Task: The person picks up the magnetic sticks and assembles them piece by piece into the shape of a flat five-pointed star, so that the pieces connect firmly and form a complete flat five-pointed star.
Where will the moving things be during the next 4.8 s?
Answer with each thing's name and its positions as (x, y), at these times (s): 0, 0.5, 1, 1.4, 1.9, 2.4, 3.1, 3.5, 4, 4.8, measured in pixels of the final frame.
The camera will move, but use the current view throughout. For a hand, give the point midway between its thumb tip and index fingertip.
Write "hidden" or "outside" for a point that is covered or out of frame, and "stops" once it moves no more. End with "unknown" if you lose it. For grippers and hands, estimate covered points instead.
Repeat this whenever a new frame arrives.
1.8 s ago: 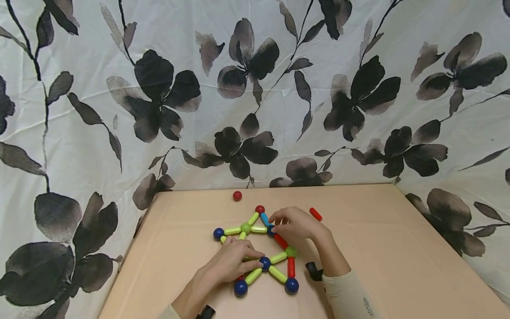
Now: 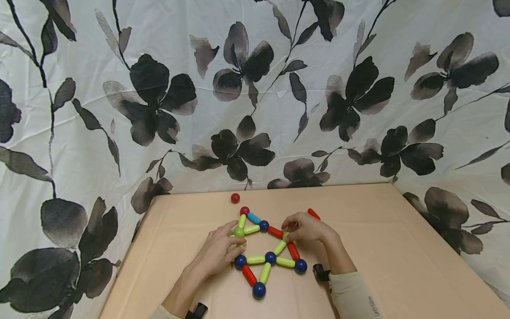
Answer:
red magnetic stick: hidden hidden hidden hidden (309, 225) (309, 225) (309, 224) (307, 223) (293, 211) (266, 210)
left hand: (243, 248) (242, 248) (244, 254) stops
right hand: (281, 237) (282, 232) (278, 229) (277, 229) (288, 215) (309, 213) (304, 226) (302, 226) (287, 209) (265, 209)

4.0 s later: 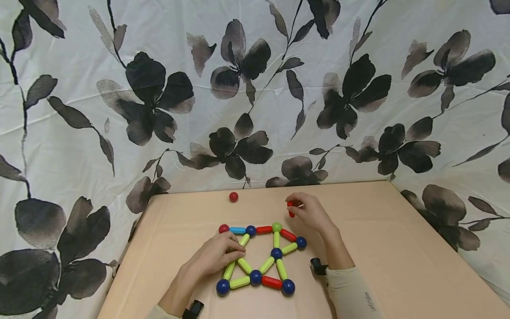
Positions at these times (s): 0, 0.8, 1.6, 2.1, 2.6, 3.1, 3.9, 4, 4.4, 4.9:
red magnetic stick: (291, 209) (264, 209) (257, 219) stops
right hand: (285, 207) (263, 207) (256, 215) (256, 219) (254, 221) (254, 219) (278, 202) (282, 200) (299, 197) (304, 209)

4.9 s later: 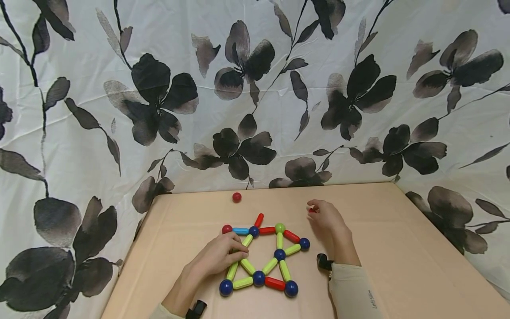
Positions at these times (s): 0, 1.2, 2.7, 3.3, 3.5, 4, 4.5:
red magnetic stick: (313, 211) (286, 203) (271, 218) stops
right hand: (308, 211) (281, 201) (266, 218) (267, 209) (256, 205) (234, 201) (234, 205)

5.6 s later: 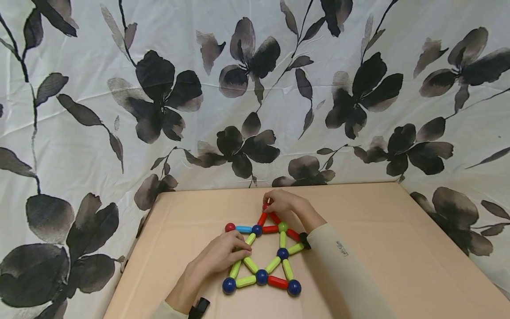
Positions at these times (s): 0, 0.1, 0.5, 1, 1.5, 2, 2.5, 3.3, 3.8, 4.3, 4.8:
red magnetic stick: (275, 219) (275, 219) (275, 219) (275, 219) (273, 218) (265, 216) stops
red magnetic ball: (267, 208) (267, 208) (265, 207) (266, 209) (266, 209) (257, 209) stops
left hand: (249, 255) (250, 255) (249, 255) (250, 255) (251, 250) (253, 233) (254, 230) (252, 228) stops
right hand: (262, 210) (262, 211) (261, 207) (275, 228) (277, 233) (267, 230) stops

